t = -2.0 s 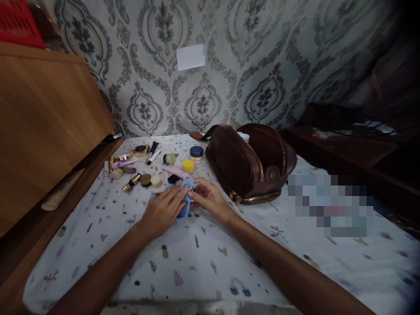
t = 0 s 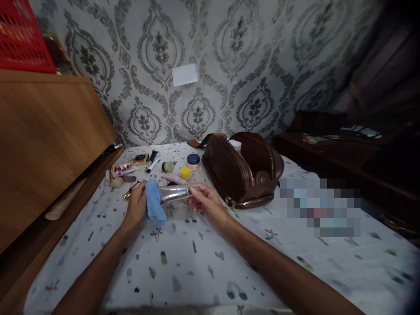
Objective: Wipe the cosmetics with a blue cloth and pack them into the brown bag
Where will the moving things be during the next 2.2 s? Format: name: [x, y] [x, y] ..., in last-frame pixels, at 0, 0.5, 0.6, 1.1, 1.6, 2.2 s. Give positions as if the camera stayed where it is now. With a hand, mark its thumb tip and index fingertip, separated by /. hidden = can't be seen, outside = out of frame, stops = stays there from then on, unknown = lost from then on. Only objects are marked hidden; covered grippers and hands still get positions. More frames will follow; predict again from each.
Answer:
blue cloth: [154, 202] [166, 211] [166, 206] [167, 222] [161, 227] [177, 218]
metallic rose-gold tube: [173, 193] [197, 209] [200, 221] [197, 234] [194, 239] [212, 206]
left hand: [150, 188]/[152, 193] [164, 192]/[165, 198] [161, 190]/[165, 189] [175, 201]/[168, 214] [166, 195]/[168, 212] [178, 194]/[180, 192]
right hand: [190, 188]/[191, 190] [196, 180]/[186, 192] [188, 189]/[179, 208] [173, 218]/[179, 223] [177, 207]/[174, 234] [222, 186]/[207, 180]

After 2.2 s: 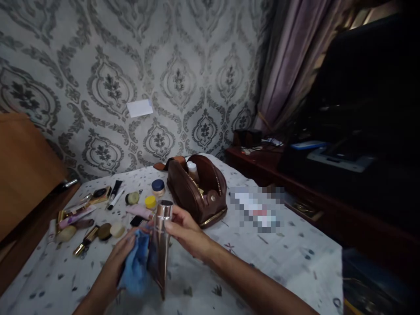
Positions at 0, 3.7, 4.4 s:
blue cloth: [136, 264] hidden [180, 180]
metallic rose-gold tube: [160, 247] [200, 171] hidden
right hand: [165, 224]/[158, 216] [202, 166]/[195, 163] [205, 164]/[200, 163]

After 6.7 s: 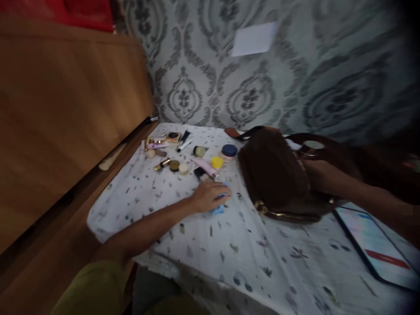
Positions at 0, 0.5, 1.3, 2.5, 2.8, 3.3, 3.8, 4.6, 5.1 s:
blue cloth: [219, 207] [217, 207] [200, 184] [198, 180] [200, 185] stops
brown leather bag: [292, 177] [292, 177] [292, 177] [292, 177] [292, 177] [292, 177] [292, 177] [301, 173] [304, 171]
left hand: [227, 197]/[227, 198] [226, 200]/[225, 200] [202, 169]/[203, 166] [198, 177]/[199, 170] [201, 176]/[201, 171] [200, 176]/[200, 171] [202, 176]/[202, 171] [200, 176]/[199, 172] [202, 177]/[203, 172]
right hand: [299, 174]/[290, 174] [299, 170]/[295, 173] [206, 191]/[206, 183] [207, 189]/[207, 185] [330, 162]/[312, 154] [317, 200]/[306, 198] [298, 199]/[292, 180] [338, 185]/[331, 195] [352, 221]/[325, 209]

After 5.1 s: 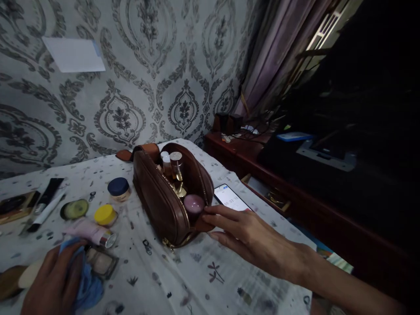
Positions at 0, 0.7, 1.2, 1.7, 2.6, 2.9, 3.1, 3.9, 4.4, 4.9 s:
blue cloth: [85, 277] [79, 281] [86, 276] [86, 276] [87, 276] [87, 276] [92, 276] [78, 275] [72, 281] [67, 283]
foundation bottle with black cap: [101, 262] [101, 262] [101, 262] [101, 262] [101, 262] [101, 262] [101, 262] [96, 262] [105, 258] [92, 276]
left hand: [81, 257]/[87, 242] [68, 257]/[78, 243] [72, 258]/[83, 242] [70, 259]/[84, 242] unknown
right hand: [213, 231]/[198, 225] [189, 199]/[186, 199] [192, 201]/[181, 192] [186, 197]/[177, 194] [217, 229]/[204, 221] [223, 239]/[211, 233] [193, 281]/[178, 274] [97, 283]/[96, 255] [91, 280]/[101, 255] [67, 311]/[78, 286]

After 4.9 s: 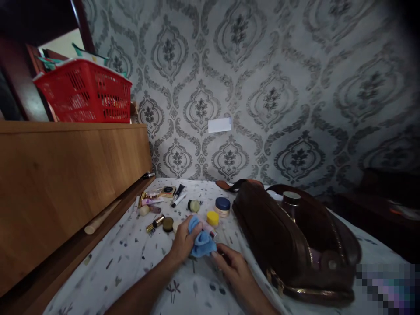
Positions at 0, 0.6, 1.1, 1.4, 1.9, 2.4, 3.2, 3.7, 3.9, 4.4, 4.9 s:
blue cloth: [202, 241] [198, 244] [202, 252] [208, 258] [205, 254] [218, 275] [220, 275] [209, 260] [212, 255] [226, 264] [211, 248]
foundation bottle with black cap: [215, 248] [213, 248] [213, 241] [211, 240] [210, 237] [220, 231] [225, 234] [214, 247] [220, 248] [228, 233] [222, 251]
left hand: [201, 223]/[199, 230] [195, 217]/[194, 226] [210, 234]/[202, 218] [210, 230]/[205, 224] [198, 218]/[199, 226] [223, 253]/[211, 221] [220, 254]/[226, 245] [207, 230]/[203, 214] [219, 247]/[207, 215] [228, 260]/[231, 251] [217, 243]/[209, 217]
right hand: [209, 252]/[204, 249] [206, 263]/[201, 247] [220, 243]/[211, 249] [215, 245]/[210, 254] [212, 249]/[204, 251] [224, 240]/[216, 235] [228, 237]/[219, 238] [216, 250]/[207, 236] [220, 246]/[213, 236] [233, 235]/[226, 234] [225, 243]/[222, 232]

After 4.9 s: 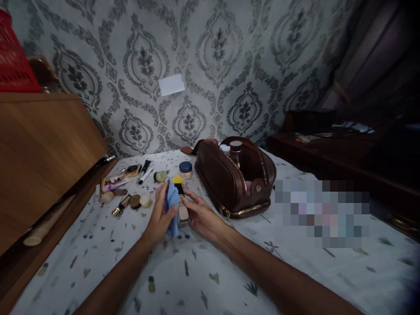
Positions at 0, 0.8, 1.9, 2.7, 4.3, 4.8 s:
blue cloth: [172, 208] [180, 220] [181, 214] [173, 213] [180, 207] [180, 207]
foundation bottle with black cap: [182, 207] [192, 199] [191, 194] [196, 192] hidden hidden
left hand: [176, 202]/[169, 182] [186, 210]/[184, 218] [190, 211]/[186, 195] [179, 215]/[178, 199] unknown
right hand: [182, 199]/[182, 191] [189, 187]/[186, 194] [200, 178]/[190, 183] [196, 187]/[201, 168] [245, 155]/[241, 142] [248, 156]/[242, 143]

